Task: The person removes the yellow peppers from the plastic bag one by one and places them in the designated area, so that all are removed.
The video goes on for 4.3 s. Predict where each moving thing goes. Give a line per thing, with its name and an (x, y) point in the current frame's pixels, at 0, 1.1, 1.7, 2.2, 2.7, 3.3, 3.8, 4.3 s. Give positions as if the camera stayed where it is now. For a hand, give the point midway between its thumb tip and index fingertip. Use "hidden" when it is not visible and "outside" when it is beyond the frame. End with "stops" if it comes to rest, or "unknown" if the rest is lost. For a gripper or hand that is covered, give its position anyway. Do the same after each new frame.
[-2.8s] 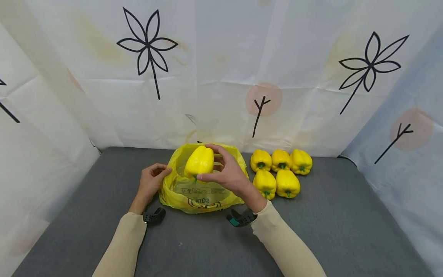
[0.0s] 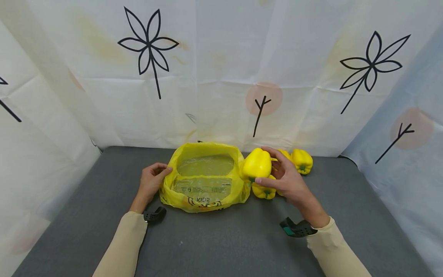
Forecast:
yellow bell pepper: (256, 165) (285, 164) (298, 165) (313, 167) (322, 170) (324, 176) (319, 182) (315, 182)
right hand: (258, 164) (288, 163) (302, 163) (317, 163) (327, 164) (329, 170) (325, 175) (320, 176)

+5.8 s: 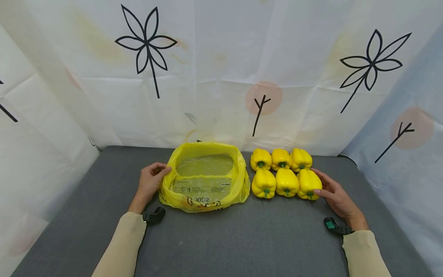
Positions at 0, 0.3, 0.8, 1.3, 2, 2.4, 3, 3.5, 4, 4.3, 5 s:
left hand: (168, 168) (168, 168) (168, 168) (168, 168) (168, 168) (168, 168) (167, 166) (164, 160) (166, 148) stops
right hand: (313, 179) (313, 179) (313, 179) (313, 179) (313, 179) (314, 179) (318, 175) (321, 164) (312, 158) stops

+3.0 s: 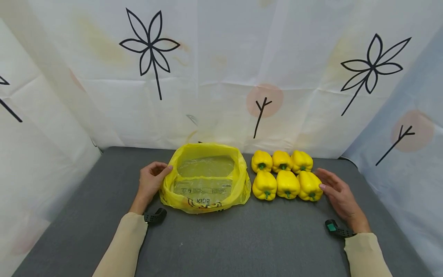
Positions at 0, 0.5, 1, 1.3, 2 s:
left hand: (168, 167) (165, 161) (168, 149) stops
right hand: (319, 177) (322, 166) (313, 160) stops

